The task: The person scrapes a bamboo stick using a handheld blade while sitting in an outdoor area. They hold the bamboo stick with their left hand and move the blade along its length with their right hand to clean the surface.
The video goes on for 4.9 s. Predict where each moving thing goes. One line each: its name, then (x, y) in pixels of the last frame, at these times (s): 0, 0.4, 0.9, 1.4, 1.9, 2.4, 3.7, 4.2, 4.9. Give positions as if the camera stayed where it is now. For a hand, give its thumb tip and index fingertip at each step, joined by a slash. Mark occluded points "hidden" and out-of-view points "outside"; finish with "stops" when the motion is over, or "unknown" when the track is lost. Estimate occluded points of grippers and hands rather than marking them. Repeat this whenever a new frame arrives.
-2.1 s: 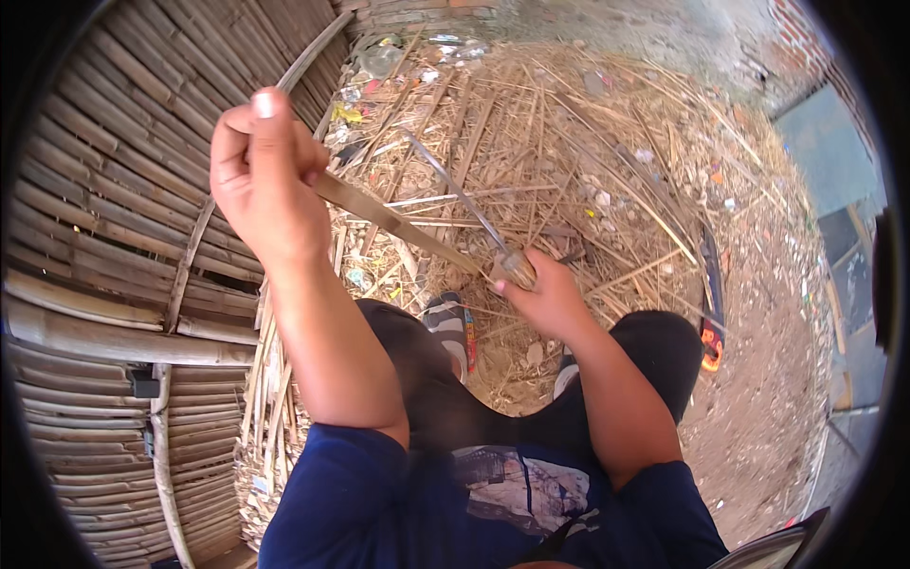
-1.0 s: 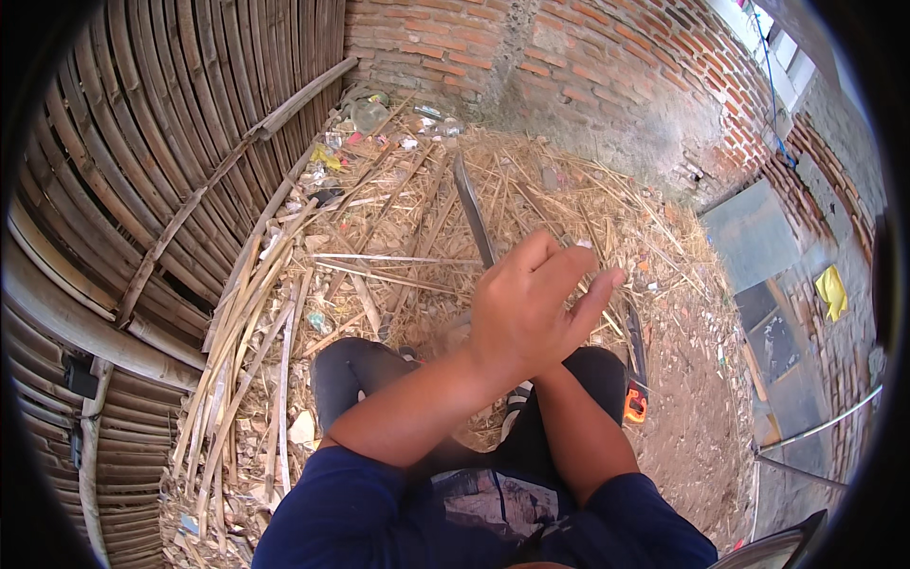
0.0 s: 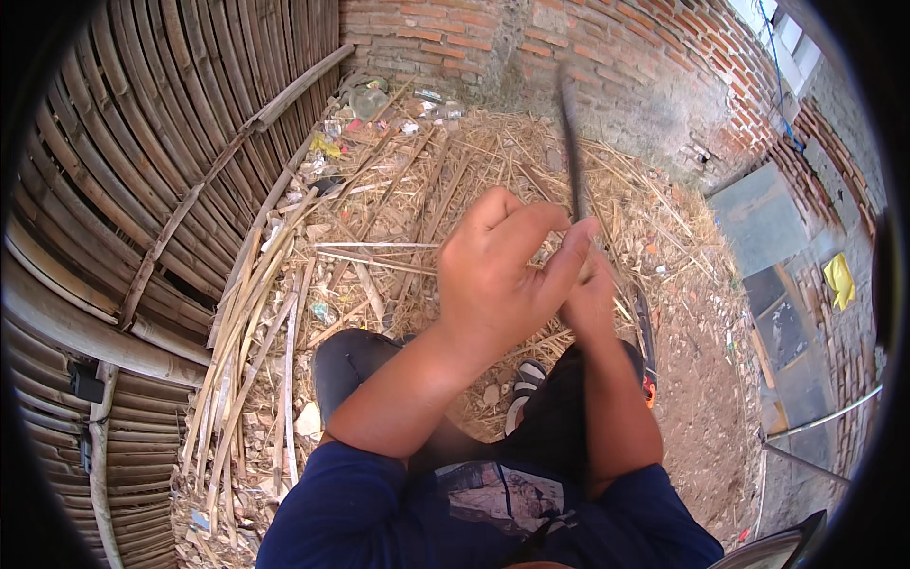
flat bamboo stick: hidden hidden hidden hidden hidden hidden (441, 252) (472, 241) (467, 241)
machete with wooden handle: (576, 178) (583, 62) (493, 129) (487, 132) (489, 137) (541, 82) (418, 287) (460, 335) (540, 232)
left hand: (582, 231)/(559, 226) (627, 285)/(599, 271) (634, 319)/(609, 300) (623, 317)/(606, 301) (624, 316)/(606, 302) (621, 287)/(599, 284) (342, 113)/(351, 148) (413, 121)/(423, 152) (401, 128)/(406, 159)
right hand: (549, 261)/(563, 254) (619, 214)/(639, 153) (589, 255)/(597, 170) (589, 268)/(595, 193) (588, 275)/(603, 195) (601, 199)/(608, 153) (447, 351)/(455, 333) (466, 368)/(471, 359) (521, 276)/(526, 272)

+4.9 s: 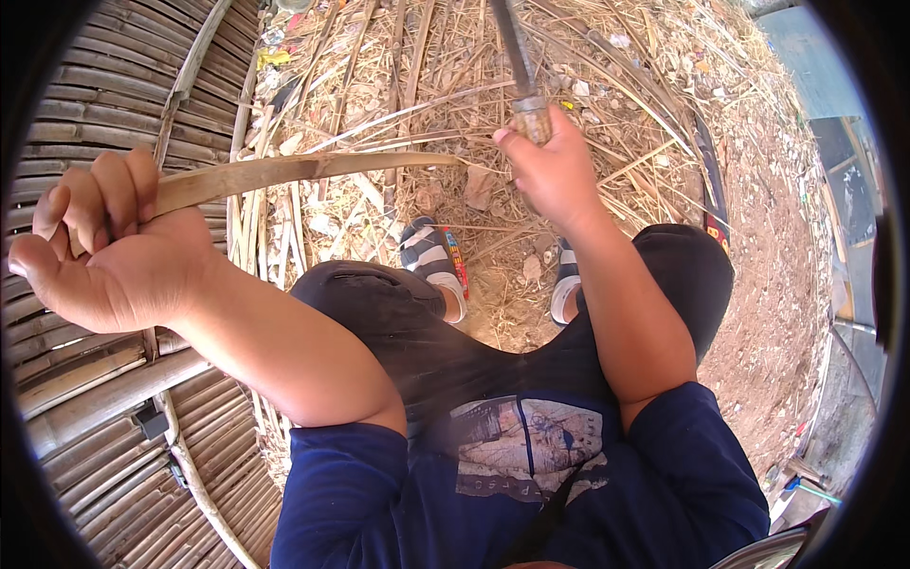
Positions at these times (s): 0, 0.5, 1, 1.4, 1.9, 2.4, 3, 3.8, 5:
flat bamboo stick: (291, 169) (292, 168) (285, 175) (276, 175) (301, 165) (283, 178) (280, 179) (265, 184) (280, 174)
machete with wooden handle: (518, 60) (382, 169) (381, 177) (336, 148) (395, 164) (378, 182) (396, 176) (326, 192) (451, 209)
left hand: (26, 231)/(71, 214) (36, 224)/(91, 191) (40, 202)/(89, 181) (41, 214)/(86, 193) (48, 200)/(91, 180) (60, 218)/(90, 206) (61, 218)/(92, 203) (54, 224)/(85, 212) (59, 212)/(86, 200)
right hand: (504, 134)/(514, 123) (437, 240)/(443, 218) (436, 245)/(443, 223) (411, 235)/(414, 208) (424, 230)/(430, 209) (429, 246)/(433, 226) (437, 238)/(442, 220) (392, 246)/(390, 219) (458, 233)/(471, 228)

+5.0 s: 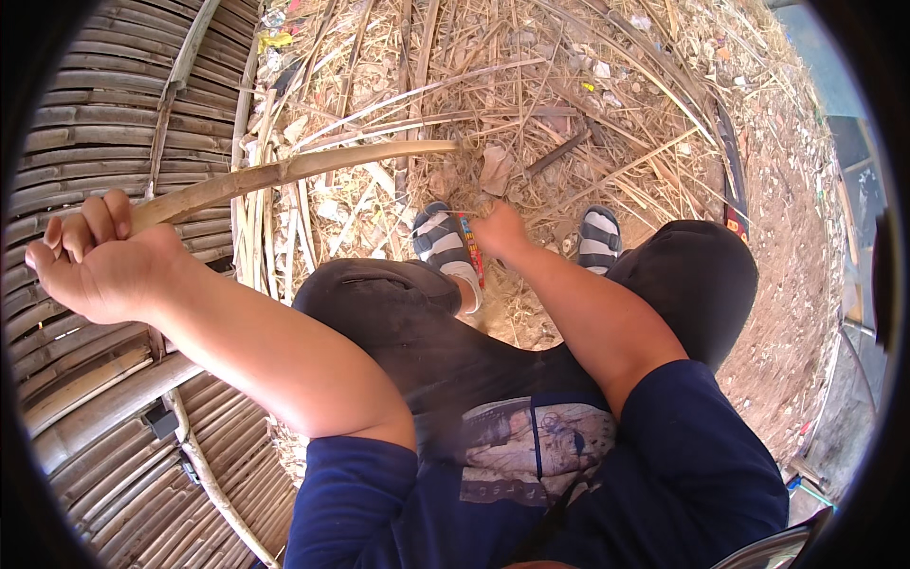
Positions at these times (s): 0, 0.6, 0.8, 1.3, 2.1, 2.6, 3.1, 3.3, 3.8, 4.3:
flat bamboo stick: (277, 172) (276, 180) (268, 181) (246, 232) (259, 243) stops
machete with wooden handle: (466, 196) (481, 182) (479, 179) (492, 172) (495, 155) (512, 132) (474, 185) (500, 195) (495, 176) (519, 204)
left hand: (39, 245)/(66, 226) (56, 247)/(77, 235) (57, 248)/(76, 236) (36, 335)/(51, 344) (34, 321)/(57, 349) unknown
right hand: (474, 222)/(488, 216) (495, 228)/(503, 212) (499, 229)/(507, 218) (518, 225)/(528, 208) (524, 218)/(534, 204) (543, 205)/(556, 187) (513, 245)/(524, 228) (529, 251)/(539, 237) (515, 233)/(524, 210) (527, 245)/(541, 235)

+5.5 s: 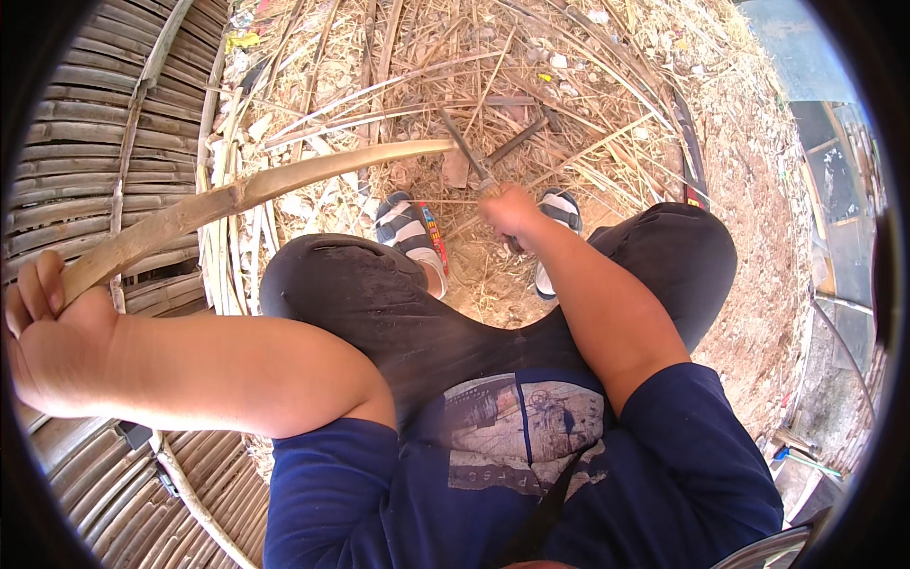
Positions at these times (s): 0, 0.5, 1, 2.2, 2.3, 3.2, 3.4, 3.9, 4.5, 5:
flat bamboo stick: (239, 195) (238, 169) (243, 172) (238, 177) (237, 176) (238, 176) (230, 175) (230, 179) (251, 173) (232, 189)
machete with wooden handle: (469, 155) (463, 166) (473, 180) (466, 151) (453, 118) (464, 171) (467, 177) (454, 160) (481, 153) (457, 160)
right hand: (482, 209)/(488, 209) (482, 214)/(489, 216) (494, 223)/(505, 213) (486, 196)/(491, 182) (477, 184)/(482, 165) (490, 227)/(500, 213) (493, 229)/(502, 221) (480, 224)/(482, 205) (484, 210)/(489, 207) (475, 211)/(487, 199)

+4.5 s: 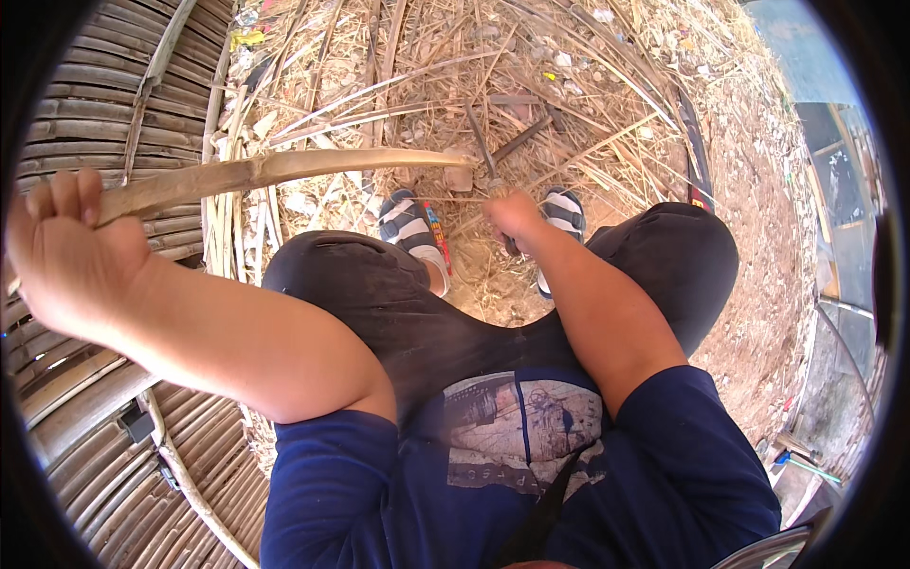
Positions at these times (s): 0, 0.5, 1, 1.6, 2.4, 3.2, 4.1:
flat bamboo stick: (253, 172) (235, 188) (228, 189) (222, 190) (223, 188) (221, 189) (226, 179)
machete with wooden handle: (485, 152) (461, 159) (455, 172) (458, 167) (476, 179) (451, 172) (420, 177)
right hand: (487, 209)/(493, 206) (479, 210)/(491, 198) (480, 220)/(488, 207) (484, 221)/(494, 211) (486, 231)/(489, 237) (459, 222)/(466, 222) (433, 222)/(442, 196)

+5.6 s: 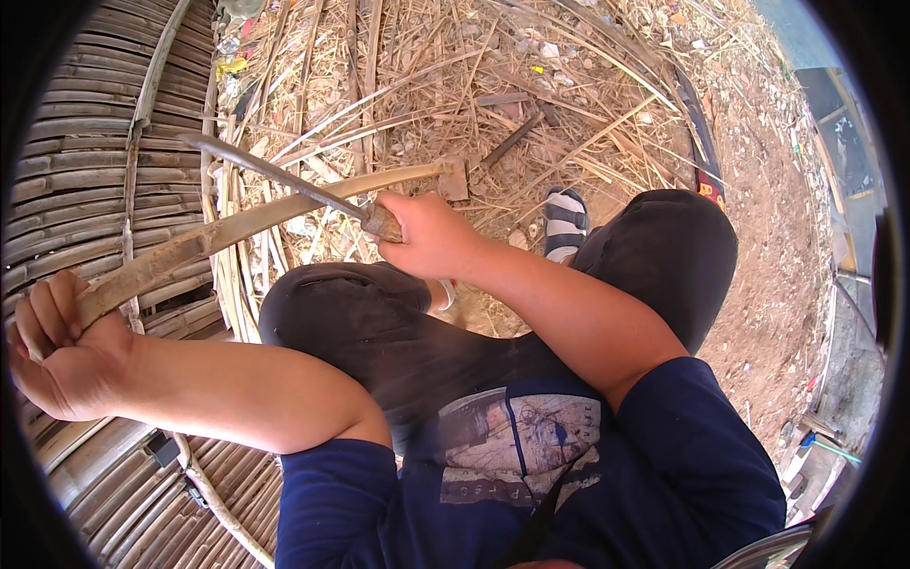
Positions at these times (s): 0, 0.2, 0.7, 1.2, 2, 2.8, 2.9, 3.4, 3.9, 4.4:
flat bamboo stick: (213, 236) (213, 236) (213, 236) (213, 237) (207, 237) (224, 228) (228, 226) (337, 79) (663, 49) (672, 30)
machete with wooden handle: (316, 193) (388, 170) (352, 184) (371, 204) (396, 178) (345, 113) (355, 71) (678, 17) (793, 125) (709, 108)
right hand: (391, 242)/(389, 217) (425, 225)/(429, 206) (397, 238)/(400, 213) (395, 248)/(395, 220) (410, 227)/(416, 211) (385, 196)/(396, 179) (397, 168)/(414, 154) (634, 35)/(634, 48) (804, 83)/(806, 101) (696, 146)/(701, 157)

